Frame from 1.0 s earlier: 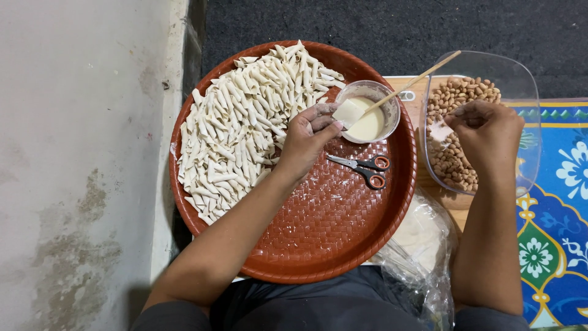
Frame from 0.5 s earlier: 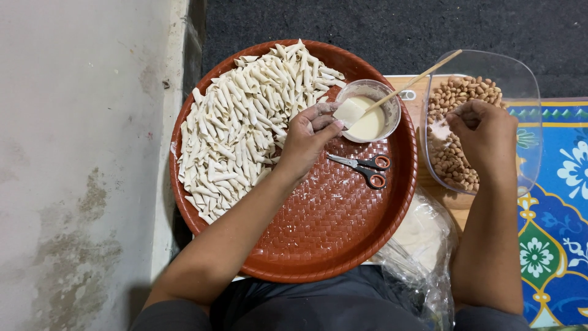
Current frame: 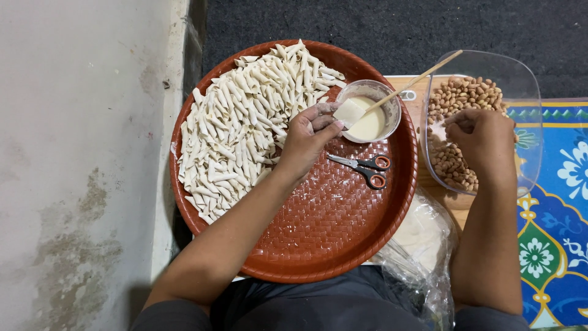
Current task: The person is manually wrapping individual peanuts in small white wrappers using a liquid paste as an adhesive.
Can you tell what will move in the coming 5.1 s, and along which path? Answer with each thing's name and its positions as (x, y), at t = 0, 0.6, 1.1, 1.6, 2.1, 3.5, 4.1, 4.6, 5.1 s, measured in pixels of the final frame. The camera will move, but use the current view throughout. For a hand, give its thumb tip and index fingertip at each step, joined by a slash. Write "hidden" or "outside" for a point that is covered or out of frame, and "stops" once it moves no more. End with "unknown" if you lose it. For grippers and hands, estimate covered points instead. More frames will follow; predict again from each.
small white dough wrapper: (349, 113) (350, 113) (351, 115) (353, 119) (358, 123) (358, 124) (359, 125) (360, 129) (356, 130)
single peanut: hidden hidden hidden (389, 124) (357, 133) (357, 132) hidden hidden hidden
left hand: (339, 129)/(338, 107) (340, 129)/(341, 109) (342, 131)/(342, 111) (344, 134)/(344, 113) (350, 136)/(349, 119) (352, 135)/(348, 120) (355, 137)/(352, 127) (356, 137)/(353, 129) (347, 126)/(350, 130)
right hand: (453, 132)/(451, 123) (459, 128)/(460, 120) (464, 109)/(466, 96) (392, 127)/(399, 120) (368, 129)/(366, 132) (366, 136)/(369, 135) (371, 128)/(371, 133) stops

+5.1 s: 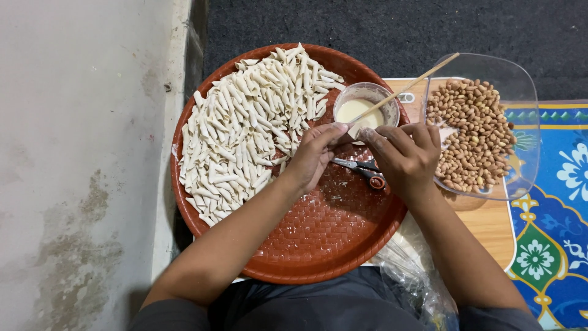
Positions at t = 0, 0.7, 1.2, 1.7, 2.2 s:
left hand: (347, 129)/(350, 133) (357, 143)/(353, 135) (358, 140)/(354, 139) (356, 135)/(353, 144) (355, 139)/(353, 136)
right hand: (371, 130)/(374, 136) (371, 133)/(374, 137) (372, 131)/(372, 135) (368, 133)/(373, 133) (365, 136)/(381, 153)

